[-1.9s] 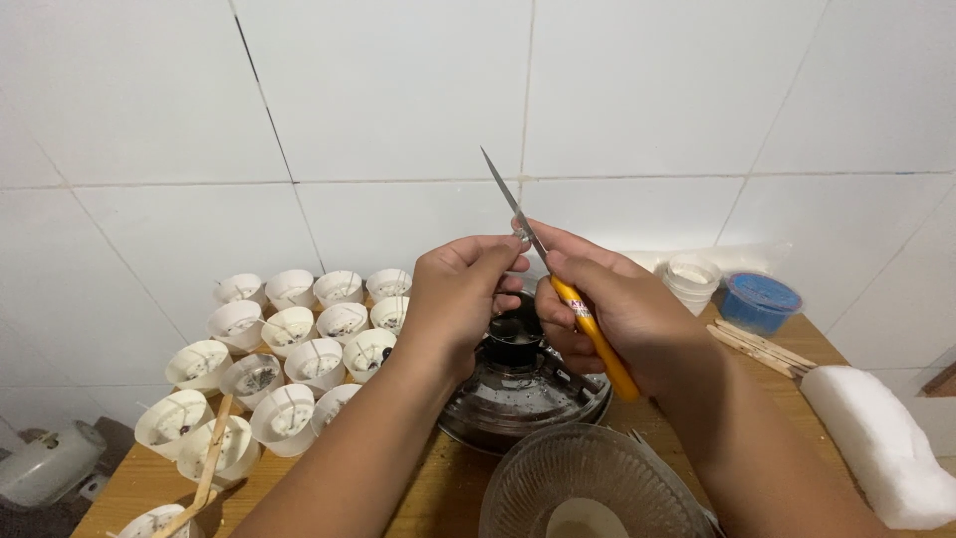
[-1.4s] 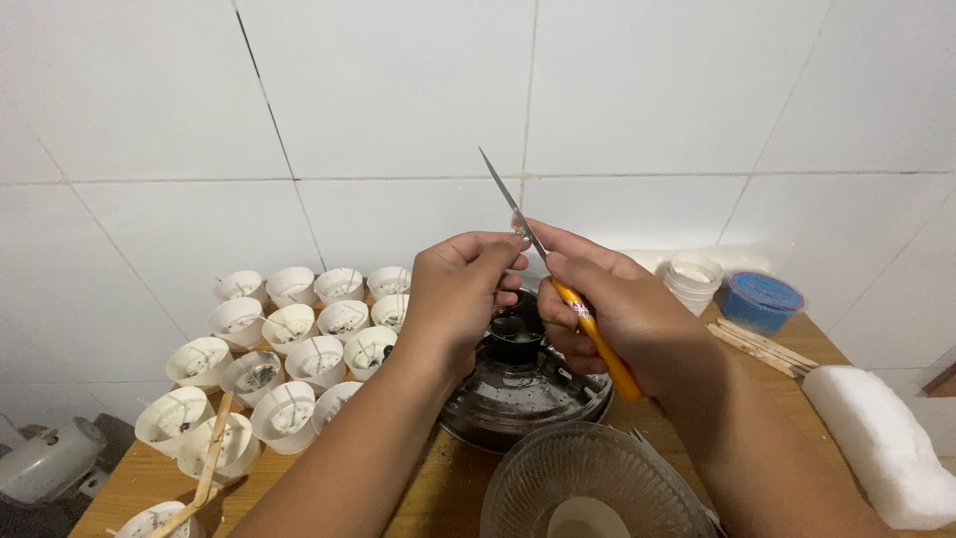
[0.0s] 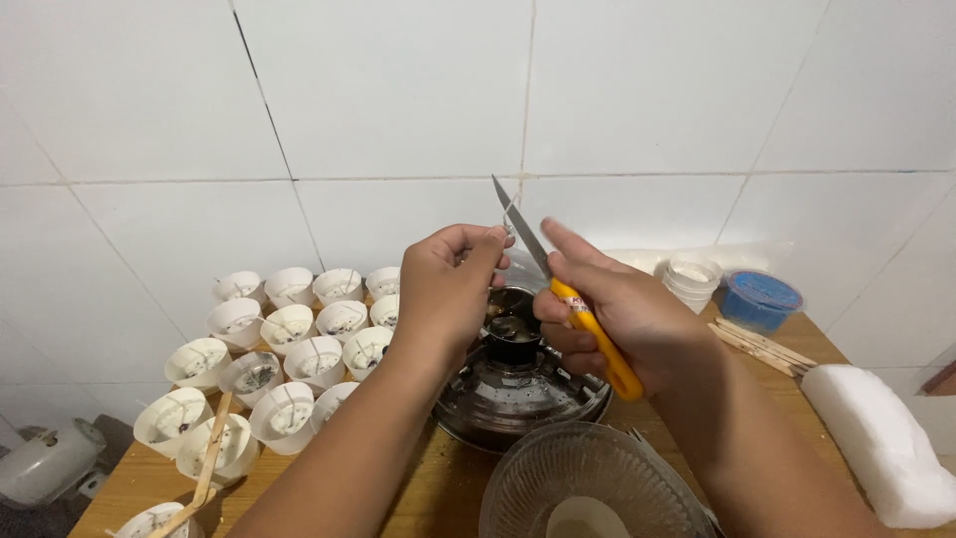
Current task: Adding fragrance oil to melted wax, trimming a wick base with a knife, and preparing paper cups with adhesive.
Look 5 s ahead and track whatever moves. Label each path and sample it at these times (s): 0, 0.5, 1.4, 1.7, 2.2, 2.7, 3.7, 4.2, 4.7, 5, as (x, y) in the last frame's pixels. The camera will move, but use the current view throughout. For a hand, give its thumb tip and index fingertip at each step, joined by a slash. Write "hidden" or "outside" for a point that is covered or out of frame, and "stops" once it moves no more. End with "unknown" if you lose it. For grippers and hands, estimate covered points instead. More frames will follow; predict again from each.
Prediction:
knife with yellow handle: (559, 285) (556, 284) (563, 281) (565, 280) (563, 282) (561, 277) (546, 278) (550, 276) (534, 260) (534, 260)
candle wick with metal base: (506, 224) (502, 226) (517, 236) (526, 248) (527, 246) (514, 244) (519, 248) (519, 248) (515, 255) (514, 255)
left hand: (502, 232)/(511, 245) (496, 238)/(512, 249) (508, 252)/(523, 264) (513, 254)/(525, 269) (514, 248)/(528, 263) (513, 243)/(523, 252) (512, 251)/(526, 258) stops
right hand: (553, 258)/(537, 224) (556, 257)/(519, 258) (563, 261)/(520, 241) (565, 263)/(519, 242) (565, 265)/(523, 237) (558, 257)/(512, 230) (545, 264)/(514, 225) (549, 254)/(517, 226) (538, 270)/(517, 224) (540, 269)/(516, 222)

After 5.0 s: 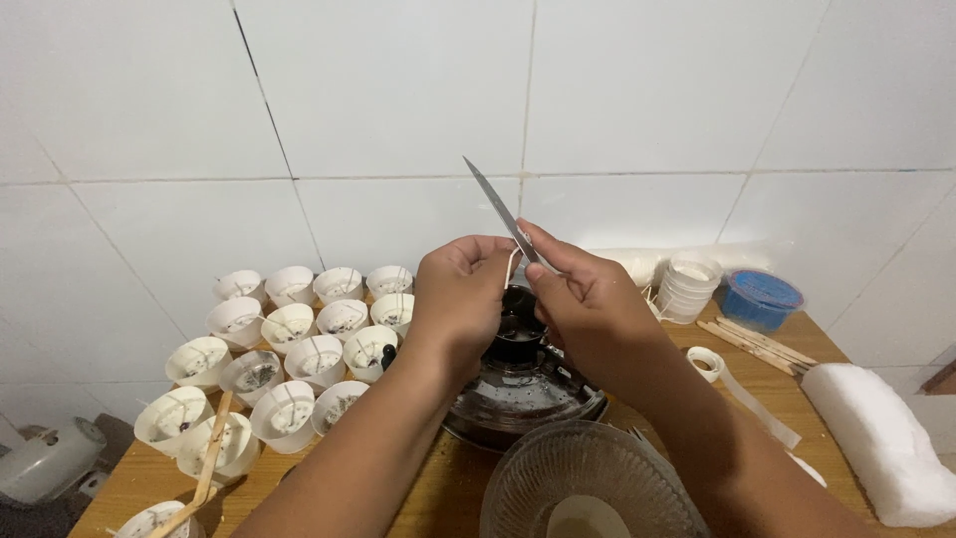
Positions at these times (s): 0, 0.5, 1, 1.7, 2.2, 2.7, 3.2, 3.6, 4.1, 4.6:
knife with yellow handle: (533, 259) (545, 250) (558, 280) (556, 279) (551, 281) (546, 282) (530, 263) (531, 262) (552, 290) (547, 277)
candle wick with metal base: (514, 254) (513, 250) (492, 241) (508, 249) (505, 249) (504, 245) (501, 254) (506, 260) (490, 245) (516, 244)
left hand: (511, 249)/(522, 254) (508, 239)/(522, 255) (495, 238)/(509, 245) (512, 241)/(522, 257) (513, 235)/(519, 262) (507, 248)/(513, 263) (509, 254)/(522, 261) (508, 257)/(521, 265) (497, 242)/(511, 254) (510, 251)/(525, 263)
right hand: (539, 268)/(516, 220) (546, 262)/(529, 216) (553, 250)/(519, 261) (554, 259)/(516, 238) (552, 262)/(508, 241) (542, 270)/(514, 236) (537, 274)/(513, 230) (541, 272)/(514, 235) (546, 263)/(530, 223) (549, 253)/(511, 232)

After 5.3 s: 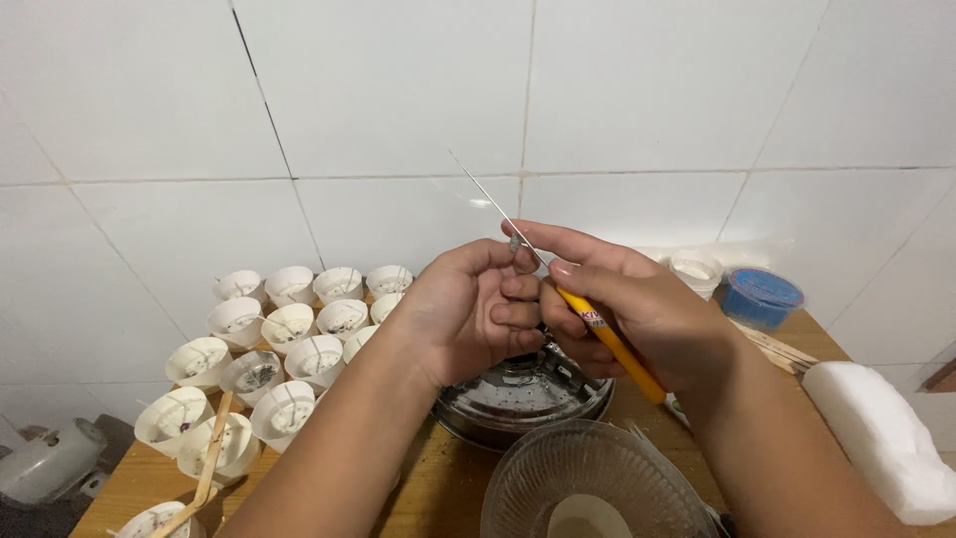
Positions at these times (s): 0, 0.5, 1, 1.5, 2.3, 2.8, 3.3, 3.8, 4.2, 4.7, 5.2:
knife with yellow handle: (554, 281) (558, 287) (570, 280) (590, 260) (630, 233) (648, 230) (631, 239) (567, 271) (564, 267) (568, 265) (572, 255)
candle wick with metal base: (515, 242) (508, 247) (485, 225) (525, 252) (570, 268) (588, 264) (551, 236) (541, 225) (543, 227) (544, 227) (558, 230)
left hand: (523, 258)/(518, 265) (527, 267)/(519, 277) (546, 256)/(542, 285) (538, 237)/(544, 244) (557, 250)/(573, 269) (578, 249)/(588, 278) (556, 229)/(563, 253) (538, 218)/(542, 268) (541, 220)/(538, 269) (543, 239)/(544, 272) (546, 237)/(562, 244)
right hand: (555, 265)/(508, 228) (560, 288)/(506, 228) (580, 295)/(521, 228) (603, 276)/(547, 200) (584, 271)/(597, 285) (603, 268)/(607, 267) (646, 253)/(582, 174) (576, 289)/(546, 195) (582, 287)/(545, 197) (581, 285)/(542, 200) (588, 279)/(549, 203)

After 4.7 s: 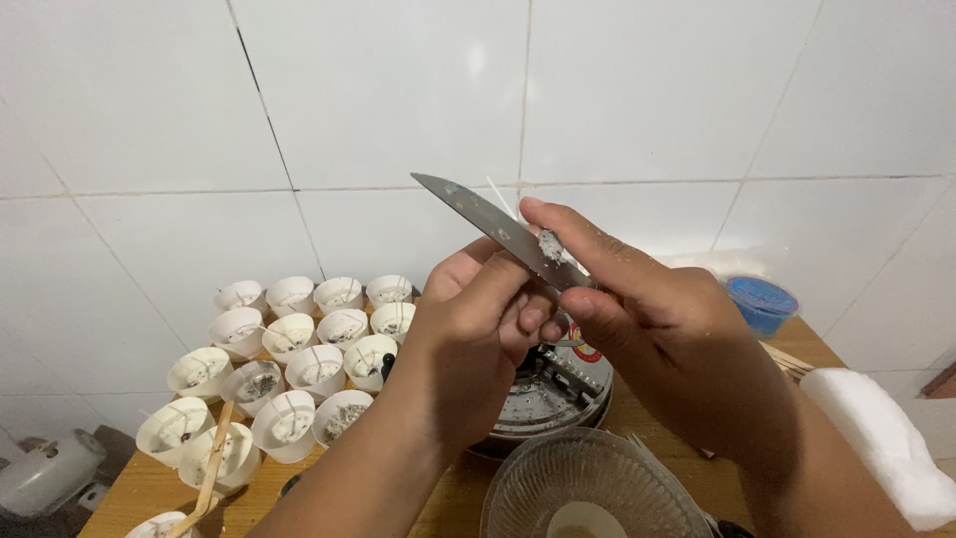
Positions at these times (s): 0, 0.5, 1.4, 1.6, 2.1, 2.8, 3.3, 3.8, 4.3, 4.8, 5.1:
knife with yellow handle: (563, 275) (567, 265) (569, 264) (586, 226) (567, 274) (564, 274) (567, 265) (626, 281) (613, 287) (614, 284) (617, 276)
candle wick with metal base: (539, 238) (553, 241) (555, 242) (542, 240) (537, 235) (532, 231) (520, 238) (460, 211) stops
left hand: (538, 250)/(539, 281) (541, 247)/(557, 255) (541, 249)/(556, 251) (546, 247)/(556, 258) (536, 252)/(536, 263) (526, 243)/(534, 251) (520, 240)/(535, 245) (466, 217)/(471, 232) (458, 220)/(461, 211) (458, 217)/(462, 212) (467, 221)/(472, 223)
right hand: (575, 294)/(537, 212) (582, 288)/(544, 215) (582, 285)/(536, 213) (615, 268)/(554, 193) (589, 298)/(538, 210) (593, 301)/(541, 211) (594, 288)/(547, 211) (654, 306)/(600, 239) (638, 310)/(583, 244) (638, 306)/(585, 241) (640, 297)/(591, 233)

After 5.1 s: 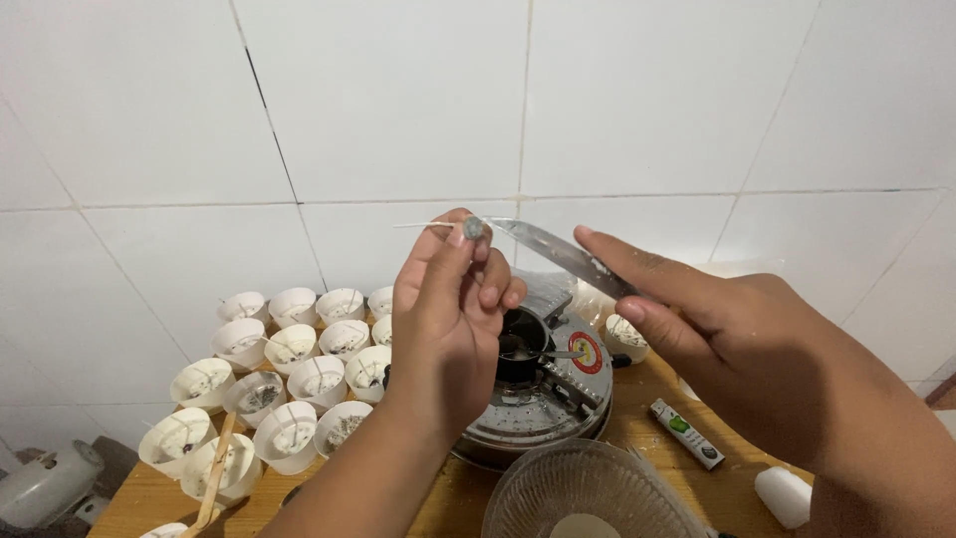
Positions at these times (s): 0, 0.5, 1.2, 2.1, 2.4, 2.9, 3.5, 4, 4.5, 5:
knife with yellow handle: (612, 285) (612, 292) (612, 286) (617, 285) (636, 279) (619, 284) (620, 279) (619, 285) (662, 274) (749, 367)
candle wick with metal base: (459, 226) (455, 222) (463, 224) (477, 226) (473, 225) (472, 226) (475, 227) (474, 228) (474, 228) (554, 270)
left hand: (467, 233)/(471, 234) (460, 225)/(463, 250) (467, 230)/(465, 251) (483, 231)/(479, 255) (482, 231)/(479, 250) (478, 231)/(475, 249) (483, 232)/(474, 256) (481, 234)/(475, 256) (482, 237)/(480, 254) (571, 294)/(562, 320)
right hand: (635, 306)/(587, 244) (633, 311)/(584, 243) (633, 309)/(588, 244) (637, 304)/(593, 243) (659, 305)/(612, 236) (646, 307)/(600, 243) (646, 304)/(600, 239) (643, 304)/(598, 243) (687, 307)/(638, 227) (739, 383)/(738, 318)

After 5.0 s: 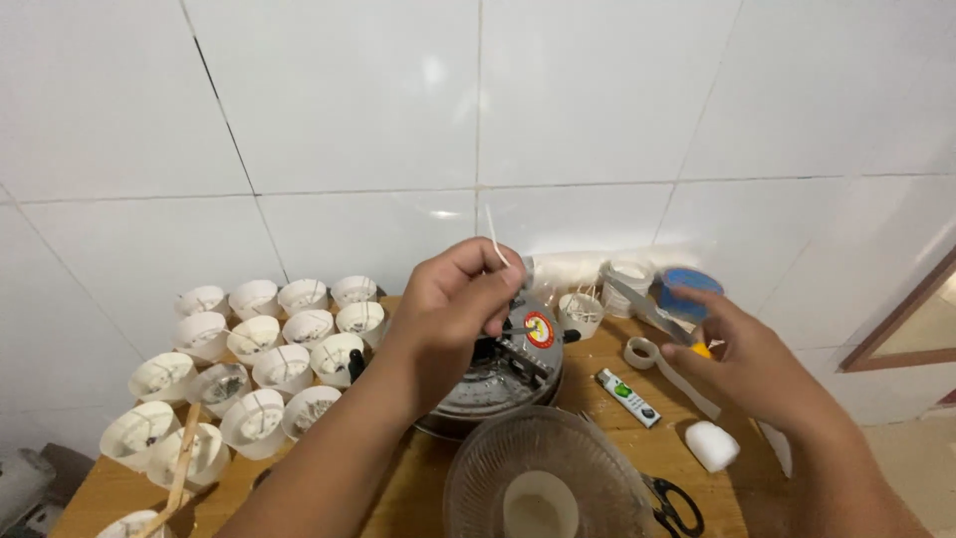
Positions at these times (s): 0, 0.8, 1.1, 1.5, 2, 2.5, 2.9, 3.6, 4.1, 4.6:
knife with yellow handle: (677, 333) (670, 374) (648, 382) stops
candle wick with metal base: (499, 251) (503, 483) (503, 465) (498, 464) (510, 475) (513, 479) (523, 494) (506, 468) hidden hidden
roll of white adhesive tape: (641, 353) (641, 353) (641, 353) (641, 353) (641, 353) (641, 353) (642, 354) (588, 385) (537, 471) (520, 461)
left hand: (515, 272)/(508, 295) (509, 478)/(515, 469) (502, 466)/(505, 455) (498, 459)/(492, 457) (509, 471)/(506, 465) (506, 471)/(508, 468) (518, 482)/(517, 477) (501, 468)/(502, 451) (533, 499)/(529, 445) (527, 496)/(514, 480)
right hand: (667, 347)/(668, 291) (662, 389)/(681, 377) (653, 397)/(658, 388) (646, 360)/(649, 365) (639, 354)/(644, 366) (687, 361)/(697, 373) (648, 366)/(640, 353) (619, 371)/(589, 392) (564, 446)/(555, 479) (564, 482)/(538, 425)

